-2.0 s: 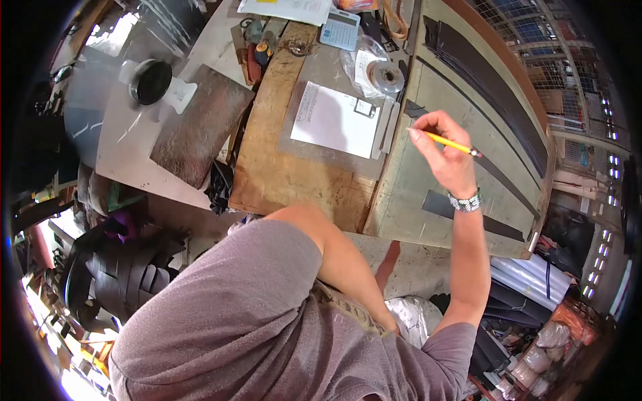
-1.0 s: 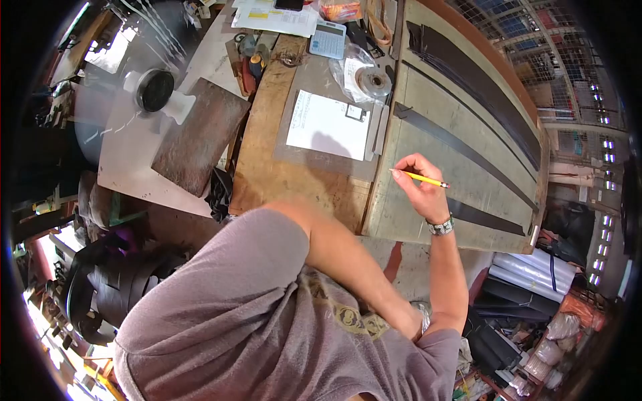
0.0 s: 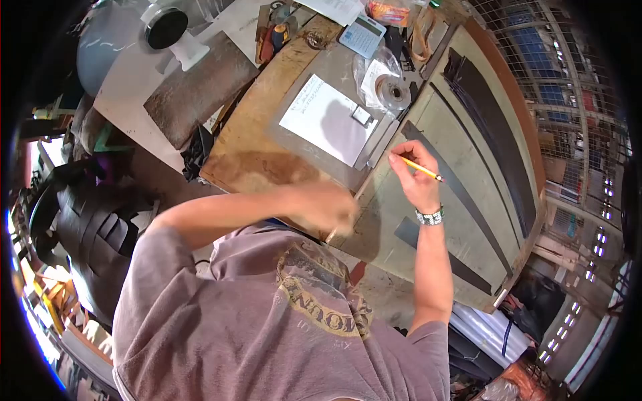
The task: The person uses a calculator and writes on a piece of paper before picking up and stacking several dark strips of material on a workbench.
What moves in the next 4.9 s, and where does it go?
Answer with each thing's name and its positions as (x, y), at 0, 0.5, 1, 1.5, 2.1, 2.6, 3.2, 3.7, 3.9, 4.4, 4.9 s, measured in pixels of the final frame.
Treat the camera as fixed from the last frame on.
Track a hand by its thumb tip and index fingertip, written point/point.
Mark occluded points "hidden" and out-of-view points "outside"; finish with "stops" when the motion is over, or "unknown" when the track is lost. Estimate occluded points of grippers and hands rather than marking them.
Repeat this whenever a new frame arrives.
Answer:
yellow pencil: (418, 167) (353, 103) (342, 97) (340, 99) (338, 98) (335, 100) (337, 100) (340, 97) stops
left hand: (346, 224)/(337, 215) (301, 121)/(297, 106) (299, 123)/(293, 103) stops
right hand: (391, 156)/(394, 154) (332, 109)/(331, 106) (321, 103)/(319, 100) (316, 102)/(318, 100) (317, 103)/(317, 100) (316, 104)/(316, 100) (317, 104)/(318, 100) stops

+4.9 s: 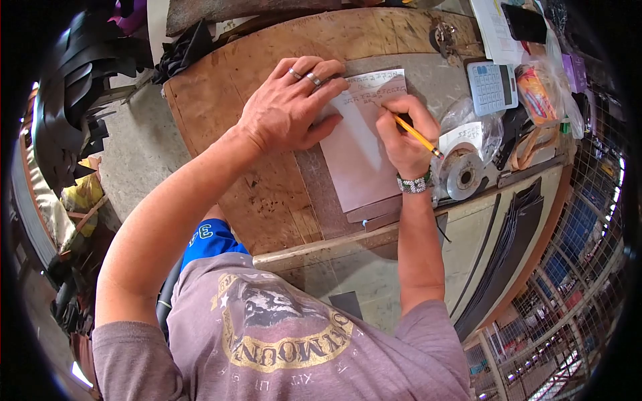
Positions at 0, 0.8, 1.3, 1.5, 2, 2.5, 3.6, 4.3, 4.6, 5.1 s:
yellow pencil: (414, 132) (413, 132) (421, 130) (456, 134) (425, 223) (403, 168) (428, 112) (420, 118) stops
small black handheld device: hidden hidden hidden hidden hidden (301, 91) (304, 101) (332, 83) hidden hidden
left hand: (325, 114)/(345, 84) (327, 113)/(345, 84) (327, 113)/(343, 84) (331, 114)/(345, 83) (331, 107)/(334, 94) (310, 98)/(324, 80) (299, 108)/(326, 98) (341, 86)/(364, 65) (346, 129)/(369, 120) (382, 169)/(385, 161)
right hand: (384, 110)/(388, 108) (386, 108)/(388, 105) (389, 109)/(393, 107) (429, 109)/(428, 106) (419, 201)/(407, 214) (383, 155)/(387, 157) (410, 127)/(428, 133) (311, 265)/(317, 260) (310, 273)/(315, 266) (299, 276)/(305, 272)

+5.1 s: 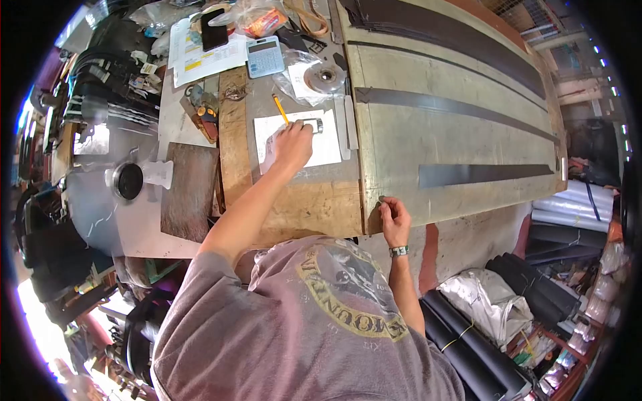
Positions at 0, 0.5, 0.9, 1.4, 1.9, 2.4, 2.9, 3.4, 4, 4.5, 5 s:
yellow pencil: (281, 110) (277, 107) (270, 125) (281, 131) stops
metal belt buckle: (313, 125) (296, 136) stops
left hand: (310, 136)/(306, 134) (283, 116)/(271, 118) (276, 129)/(266, 135) (390, 250)/(371, 239) (407, 396)/(409, 382) (449, 228)/(451, 211) (438, 134)/(428, 114) (434, 113)/(430, 93) (468, 138)/(458, 124) (529, 172)/(529, 159) (527, 173)/(526, 160)
right hand: (384, 205)/(384, 200) (385, 200)/(385, 196) (385, 200)/(385, 195) (591, 292)/(596, 262) unknown

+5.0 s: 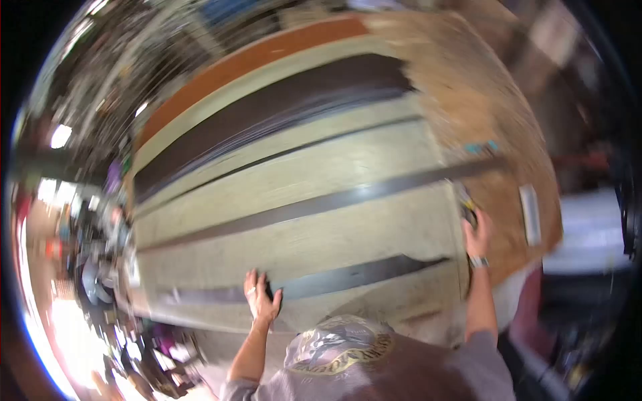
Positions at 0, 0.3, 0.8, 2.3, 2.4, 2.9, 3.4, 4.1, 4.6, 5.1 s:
bunch of wide dark leather strips: (266, 105) (266, 105) (266, 105) (266, 105) (266, 105) (266, 105) (266, 105) (266, 105) (129, 186) (148, 173)
small black handheld device: (269, 291) (265, 292) (282, 297) hidden (242, 303) (245, 304) (205, 302) hidden hidden hidden
left hand: (283, 292)/(267, 274) (277, 292)/(261, 282) (275, 314)/(262, 308) unknown
right hand: (466, 223)/(477, 210) (406, 216)/(411, 203) (286, 305)/(273, 285) unknown

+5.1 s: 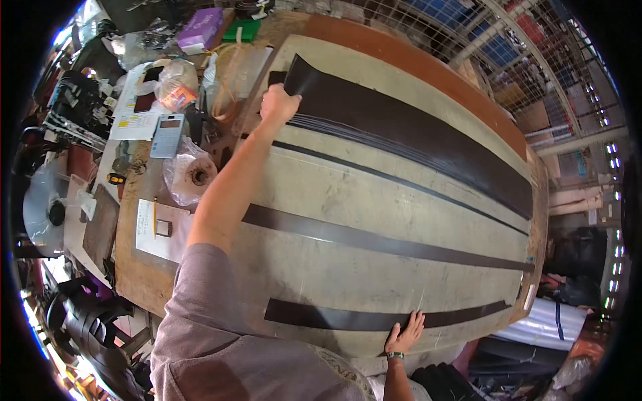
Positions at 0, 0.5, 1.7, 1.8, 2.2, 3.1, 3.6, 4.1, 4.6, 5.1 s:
bunch of wide dark leather strips: (421, 130) (436, 139) (422, 128) (425, 128) (421, 126) (419, 125) (420, 126) (420, 130) (422, 131) (456, 133)
left hand: (298, 95)/(284, 86) (302, 104)/(293, 94) (312, 109)/(310, 99) (331, 115)/(330, 106) (308, 103)/(297, 96) (315, 105)/(319, 90) (308, 107)/(308, 90) (321, 106)/(315, 95) (304, 77)/(300, 79) (437, 52)/(419, 39)

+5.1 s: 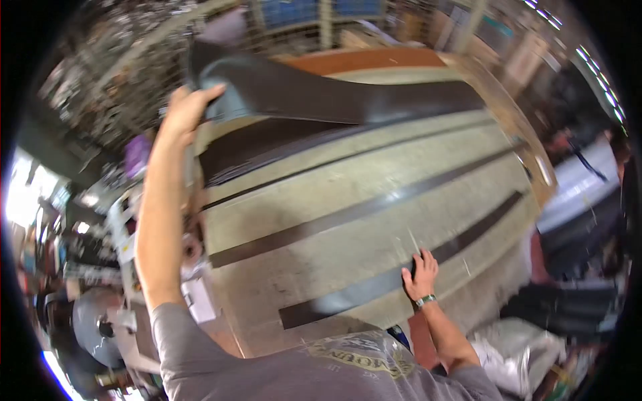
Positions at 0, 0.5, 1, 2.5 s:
bunch of wide dark leather strips: (331, 98) (417, 196) (479, 229) (402, 283)
left hand: (216, 89)/(212, 87) (112, 366)/(95, 333) (208, 395)/(182, 383) (291, 330)/(287, 326)
right hand: (399, 266)/(409, 248) (441, 168)/(416, 154) (535, 141)/(520, 130) (360, 293)/(357, 269)

